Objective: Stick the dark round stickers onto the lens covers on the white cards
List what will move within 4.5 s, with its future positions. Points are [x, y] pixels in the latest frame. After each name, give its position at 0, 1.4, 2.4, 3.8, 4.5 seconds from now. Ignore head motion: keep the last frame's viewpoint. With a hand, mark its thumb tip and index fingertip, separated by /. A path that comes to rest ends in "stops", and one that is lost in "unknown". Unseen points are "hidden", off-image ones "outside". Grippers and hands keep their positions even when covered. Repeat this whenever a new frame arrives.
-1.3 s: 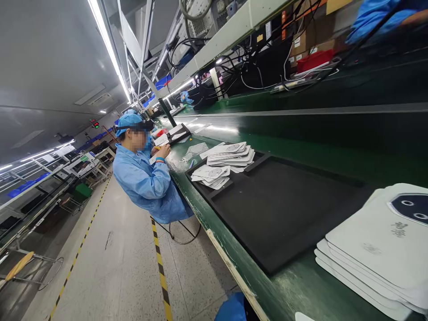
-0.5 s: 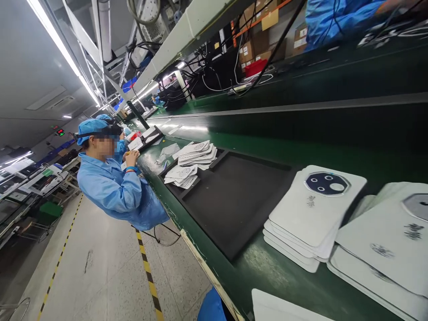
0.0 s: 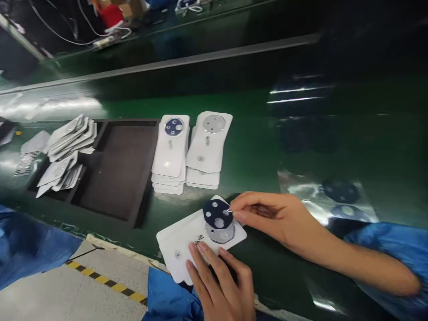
white phone-shaped card: [199, 239] [204, 239] [204, 239] [194, 224] [203, 230]
dark round sticker: [217, 213] [221, 229] [222, 229] [224, 231] [221, 235]
left hand: [233, 265]/[234, 252] [219, 267]/[227, 254] [219, 267]/[226, 256] [216, 283]/[221, 249] [222, 279]/[222, 234]
right hand: [232, 218]/[229, 219] [235, 223]/[231, 228] [235, 223]/[231, 228] [225, 217]/[214, 212] [365, 207]/[345, 164]

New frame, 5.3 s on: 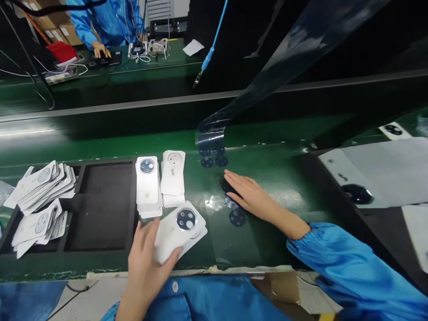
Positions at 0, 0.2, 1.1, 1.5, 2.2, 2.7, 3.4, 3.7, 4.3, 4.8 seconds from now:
white phone-shaped card: [177, 231] [148, 197] [147, 183] stops
white phone-shaped card: [196, 237] [196, 237] [196, 237] [196, 237] [179, 240] stops
dark round sticker: [186, 218] [152, 185] [146, 169] stops
dark round sticker: hidden hidden hidden [202, 239] [194, 230] [190, 235] stops
clear plastic sticker strip: [214, 160] [216, 161] [217, 170] [214, 185] [223, 180] stops
left hand: [173, 243]/[159, 220] [155, 208]/[129, 196] [208, 244]/[197, 225] [211, 247]/[211, 239] [195, 261]/[191, 248] [197, 261]/[192, 246] [197, 261]/[193, 246] [197, 260]/[192, 245] [196, 258]/[190, 235] [194, 256]/[190, 235]
right hand: [232, 193]/[224, 176] [228, 191]/[222, 177] [266, 207]/[236, 209] [224, 242]/[210, 230] [200, 231]/[204, 228] [194, 236]/[199, 232] [192, 233]/[199, 231] [192, 232]/[199, 231] [198, 228]/[199, 230] [199, 221]/[199, 221]

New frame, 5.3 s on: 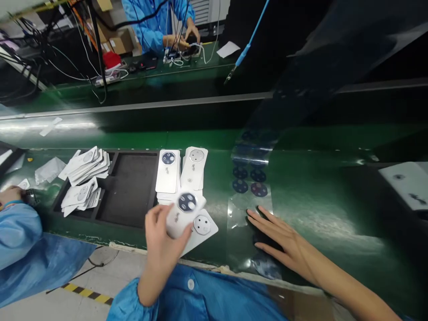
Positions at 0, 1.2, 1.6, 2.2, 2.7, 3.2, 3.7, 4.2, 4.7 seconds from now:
white phone-shaped card: [182, 213] [171, 172] stops
white phone-shaped card: [197, 232] [197, 232] [197, 232] [197, 232] [186, 230] stops
dark round sticker: [187, 202] [170, 160] stops
dark round sticker: hidden [264, 223] [258, 234] [194, 254] [197, 222] stops
clear plastic sticker strip: [250, 178] [259, 176] [255, 185] stops
left hand: [185, 218]/[173, 202] [246, 226]/[244, 234] [226, 274]/[219, 247] [198, 257]/[191, 227] [193, 256]/[197, 241] [196, 254]/[198, 238] stops
right hand: [256, 241]/[246, 217] [292, 233]/[266, 231] [257, 242]/[245, 225] [210, 245]/[202, 233] [199, 215]/[201, 214] [199, 220]/[201, 222] stops

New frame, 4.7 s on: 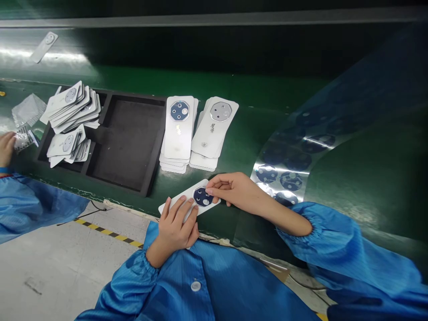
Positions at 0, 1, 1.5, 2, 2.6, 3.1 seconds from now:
dark round sticker: [203, 196] [203, 197] [211, 190] [202, 196] stops
right hand: [206, 190]/[206, 192] [210, 189]/[206, 193] [215, 185]/[210, 187] [206, 190]/[202, 192] stops

